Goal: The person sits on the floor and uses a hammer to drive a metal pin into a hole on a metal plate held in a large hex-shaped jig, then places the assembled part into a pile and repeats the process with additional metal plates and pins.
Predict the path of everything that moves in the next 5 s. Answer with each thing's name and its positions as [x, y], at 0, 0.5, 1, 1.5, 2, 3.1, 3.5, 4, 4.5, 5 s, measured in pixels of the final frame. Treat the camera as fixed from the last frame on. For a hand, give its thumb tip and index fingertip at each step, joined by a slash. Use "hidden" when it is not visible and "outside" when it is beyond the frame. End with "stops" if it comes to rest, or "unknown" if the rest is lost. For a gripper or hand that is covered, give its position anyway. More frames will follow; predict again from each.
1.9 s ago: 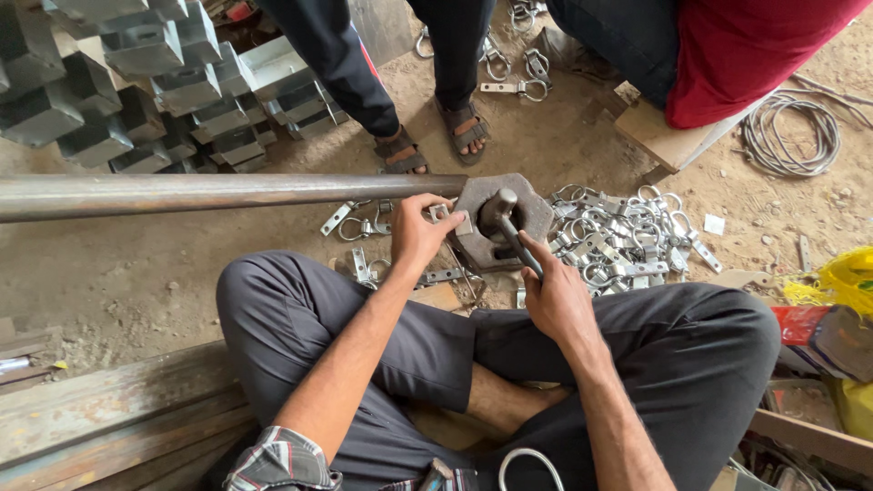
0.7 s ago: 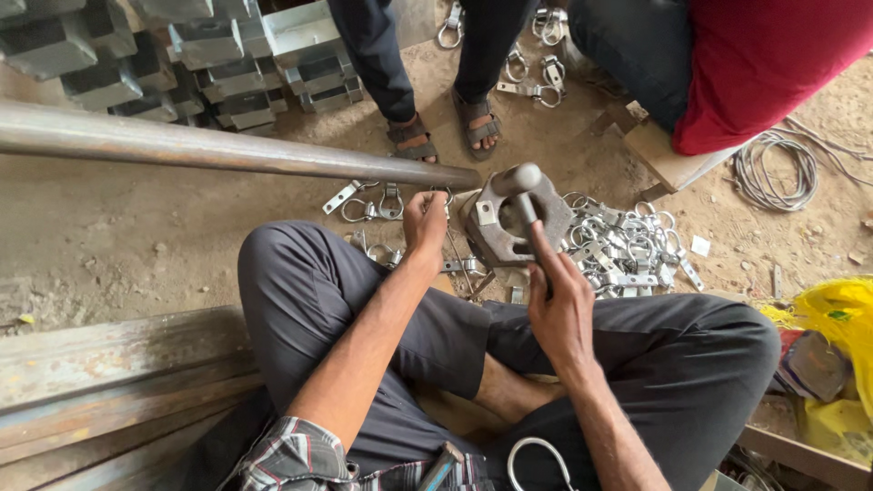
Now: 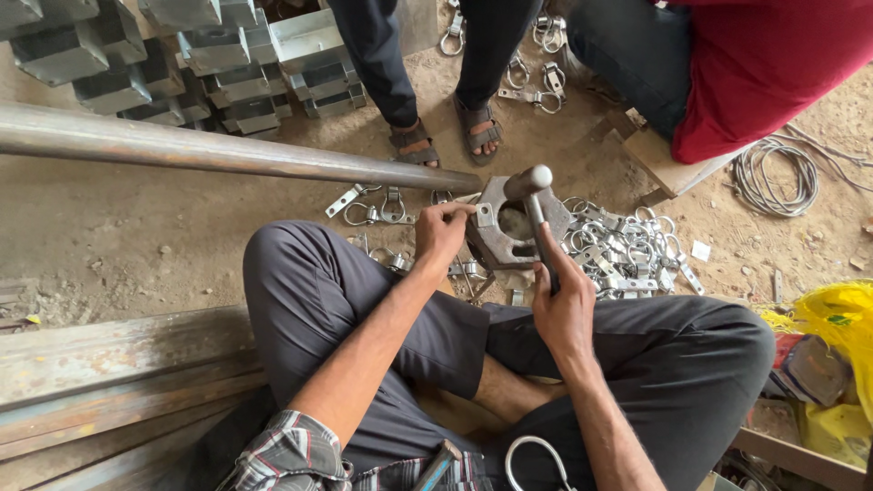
small steel hammer: [535, 213] [530, 210] [527, 215] [534, 236] [526, 236] [536, 234] [531, 234] [535, 234] [540, 215] [520, 223]
small metal plate with hole: [484, 214] [484, 214] [489, 210] [606, 214] outside hidden hidden hidden hidden hidden
small metal plate with hole: hidden hidden hidden hidden hidden [481, 196] [492, 209] stops
left hand: [463, 214]/[474, 211] [434, 194]/[442, 197] [481, 213]/[468, 210] [564, 207]/[554, 212] outside [480, 198]/[468, 200] [501, 208]/[480, 208] [489, 212]/[486, 202] [461, 185]/[464, 183] [440, 177]/[451, 171]
right hand: [541, 265]/[546, 220] [537, 267]/[541, 222] [536, 267]/[542, 221] [532, 284]/[536, 245] [521, 283]/[529, 243] [539, 276]/[545, 238] [537, 275]/[542, 235] [540, 274]/[545, 232] [546, 266]/[551, 221] [533, 272]/[532, 227]

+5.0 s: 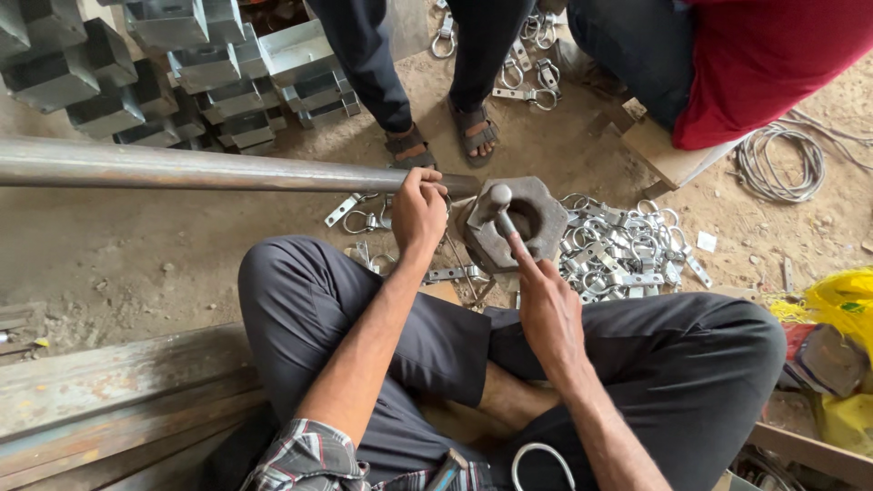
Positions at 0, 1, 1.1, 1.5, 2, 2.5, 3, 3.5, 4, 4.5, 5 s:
small steel hammer: [506, 226] [518, 213] [518, 211] [501, 220] [494, 218] [534, 217] [517, 233] [518, 229] [551, 248] [572, 226] [572, 229]
small metal plate with hole: [480, 213] [480, 213] [480, 213] [480, 213] [480, 213] [470, 205] [621, 181] hidden hidden hidden hidden
small bent metal plate: hidden hidden hidden hidden hidden hidden hidden hidden [642, 187] [581, 204] [539, 216]
left hand: [424, 184]/[436, 177] [446, 192]/[452, 186] [443, 190]/[446, 184] [422, 180]/[427, 175] [415, 185]/[424, 177] [472, 213]/[459, 208] [561, 191]/[562, 177] outside [599, 168]/[599, 164] [493, 219]/[487, 220] [506, 226]/[512, 214]
right hand: [523, 275]/[518, 230] [528, 263]/[532, 220] [528, 263]/[532, 220] [518, 270]/[512, 223] [514, 268]/[504, 229] [538, 262]/[546, 222] [499, 276]/[506, 244] [513, 276]/[523, 238] [545, 268]/[553, 229] [574, 261]/[583, 227] [574, 257]/[583, 228]

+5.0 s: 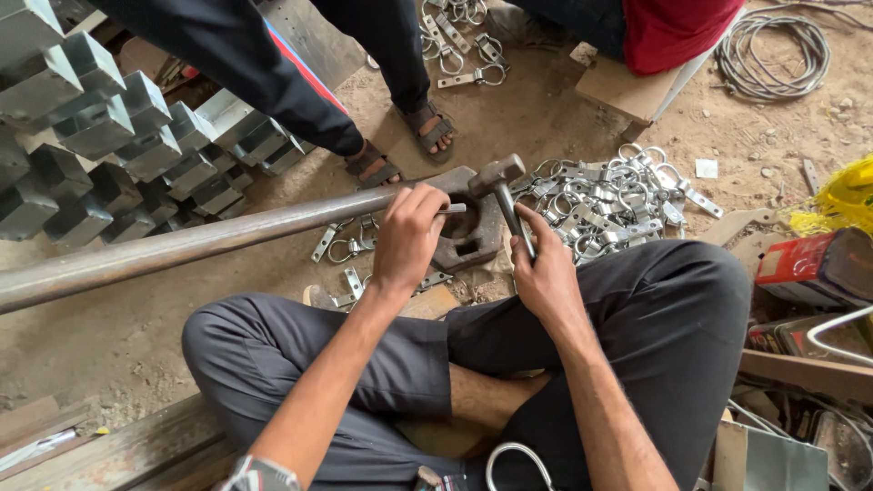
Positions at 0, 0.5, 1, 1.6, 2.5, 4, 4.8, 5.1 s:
small steel hammer: [507, 207] [508, 203] [516, 210] [498, 212] [505, 211] [512, 214] [550, 222] [541, 224]
steel chisel with blue paint: [430, 480] [430, 480] [430, 480] [398, 467] [475, 209] [494, 215] [487, 211] [470, 203]
small bent metal plate: [454, 209] [463, 238] [468, 248] stops
left hand: [445, 221]/[444, 209] [465, 243]/[463, 236] [466, 307]/[451, 296] [406, 458]/[415, 435] [482, 232]/[466, 200] [493, 239]/[485, 214] [491, 235]/[481, 206] [477, 229]/[461, 198]
right hand: [515, 236]/[521, 202] [514, 231]/[518, 199] [519, 245]/[521, 215] [505, 241]/[510, 208] [511, 243]/[517, 211] [512, 241]/[521, 202] [542, 297]/[553, 236] [544, 304]/[562, 242]

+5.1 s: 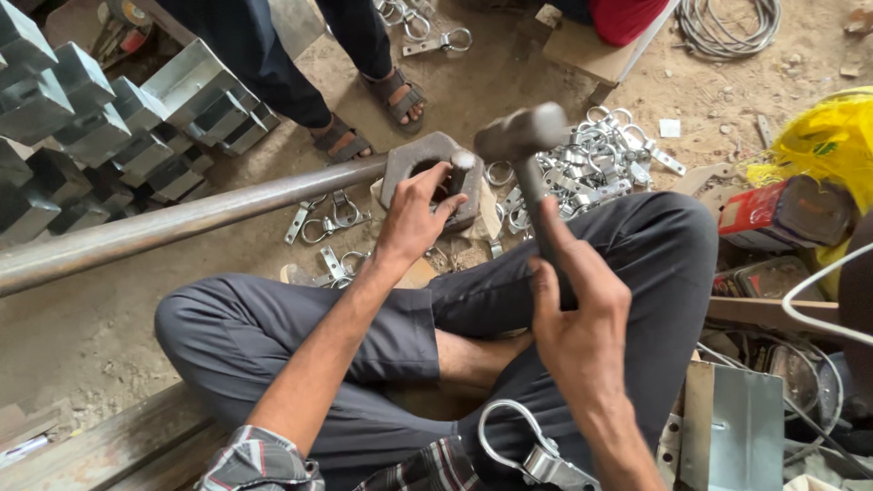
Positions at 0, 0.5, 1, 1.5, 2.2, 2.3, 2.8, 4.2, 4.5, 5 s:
small steel hammer: [532, 184] [539, 201] [527, 199] [528, 197] [529, 198] [528, 198] [529, 198] [491, 205] [520, 192] [503, 209]
steel chisel with blue paint: [457, 173] [420, 182] [429, 183] [433, 186] [440, 188] [438, 188] [440, 188] [455, 193] stops
left hand: [465, 198]/[448, 168] [433, 187]/[425, 174] [441, 191]/[431, 179] [447, 197]/[437, 182] [452, 199]/[443, 184] [451, 199]/[442, 186] [452, 199]/[443, 184] [464, 206]/[453, 182] stops
right hand: [536, 264]/[553, 200] [534, 239]/[551, 197] [520, 236]/[540, 202] [521, 235]/[541, 201] [522, 234]/[542, 201] [522, 234]/[542, 201] [522, 234]/[542, 201] [501, 256]/[494, 205] [522, 253]/[521, 201] [504, 267]/[502, 217]

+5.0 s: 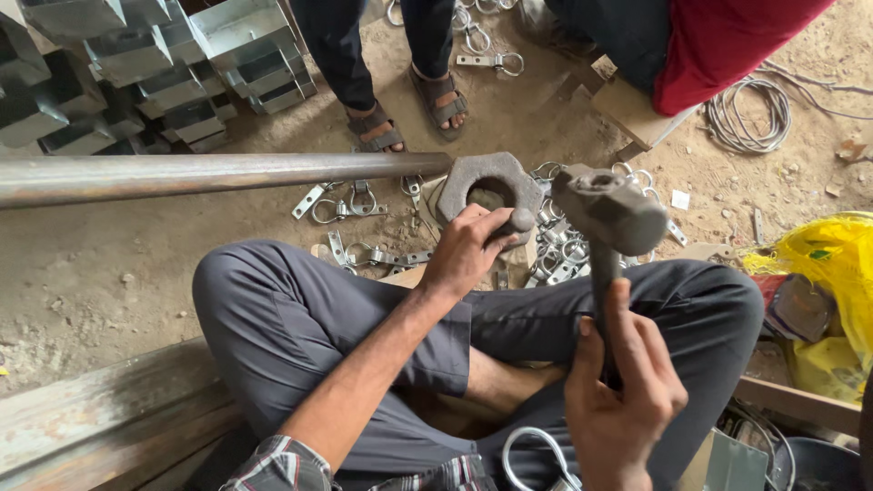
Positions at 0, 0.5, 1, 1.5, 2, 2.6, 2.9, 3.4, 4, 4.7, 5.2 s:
small steel hammer: [607, 266] [589, 261] [733, 253] [701, 221] [584, 230] [578, 257] [572, 258] [570, 256] [567, 259] [573, 262] [570, 251]
steel chisel with blue paint: [513, 225] [503, 221] [508, 224] [513, 219] [503, 220] [459, 254] [423, 467] [372, 480] [382, 480] stops
small bent metal plate: [498, 240] [498, 240] [498, 240] [498, 240] [498, 240] [498, 240] [498, 240] [498, 240] [498, 240] [480, 208] [483, 148]
left hand: [515, 240]/[514, 212] [511, 238]/[503, 211] [512, 244]/[504, 218] [517, 239]/[506, 214] [519, 232]/[515, 202] [479, 245]/[473, 224] outside/[440, 462] outside/[413, 477] [489, 303]/[486, 272] [491, 220]/[481, 185] [491, 155]/[485, 144]
right hand: [586, 323]/[613, 275] [575, 321]/[593, 271] [651, 319]/[675, 297] [663, 316]/[719, 265] [570, 292]/[599, 235] [564, 298]/[585, 252] [563, 300]/[581, 253] [563, 298]/[581, 252] [562, 300]/[578, 255] [565, 300]/[585, 257] [565, 295]/[580, 252]

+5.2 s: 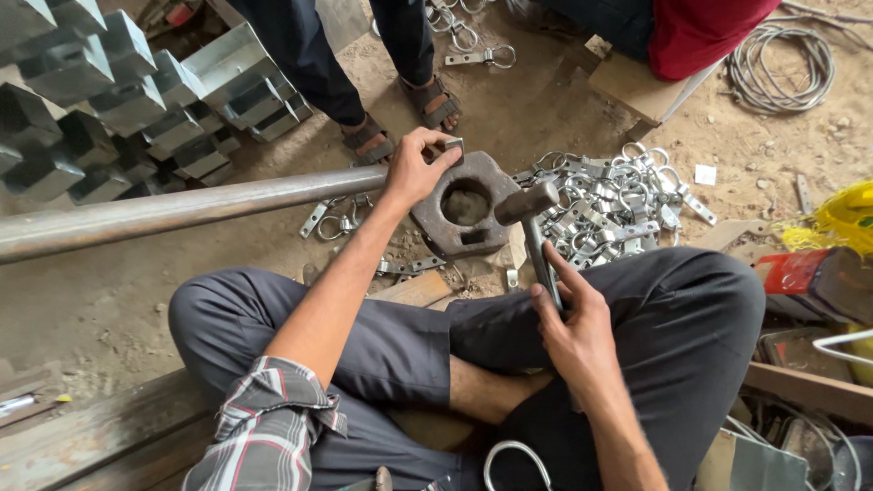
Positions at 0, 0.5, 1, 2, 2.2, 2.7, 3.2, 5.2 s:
small steel hammer: [535, 243] [477, 116] [473, 99] [500, 194] [502, 210] [473, 210] [445, 211] [450, 247]
small bent metal plate: [452, 147] [455, 142] [454, 142] [424, 135] [428, 144] [542, 196] outside hidden
left hand: [460, 153]/[454, 143] [464, 155]/[451, 145] [464, 156]/[454, 146] [442, 138]/[438, 141] [440, 156]/[444, 160] [549, 217]/[544, 216] outside [795, 310]/[801, 276]
right hand: [533, 288]/[548, 242] [507, 147]/[496, 114] [505, 138]/[493, 106] [507, 230]/[512, 195] [507, 248]/[510, 210] [479, 262]/[478, 252] [454, 268]/[454, 216] [456, 295]/[461, 252]

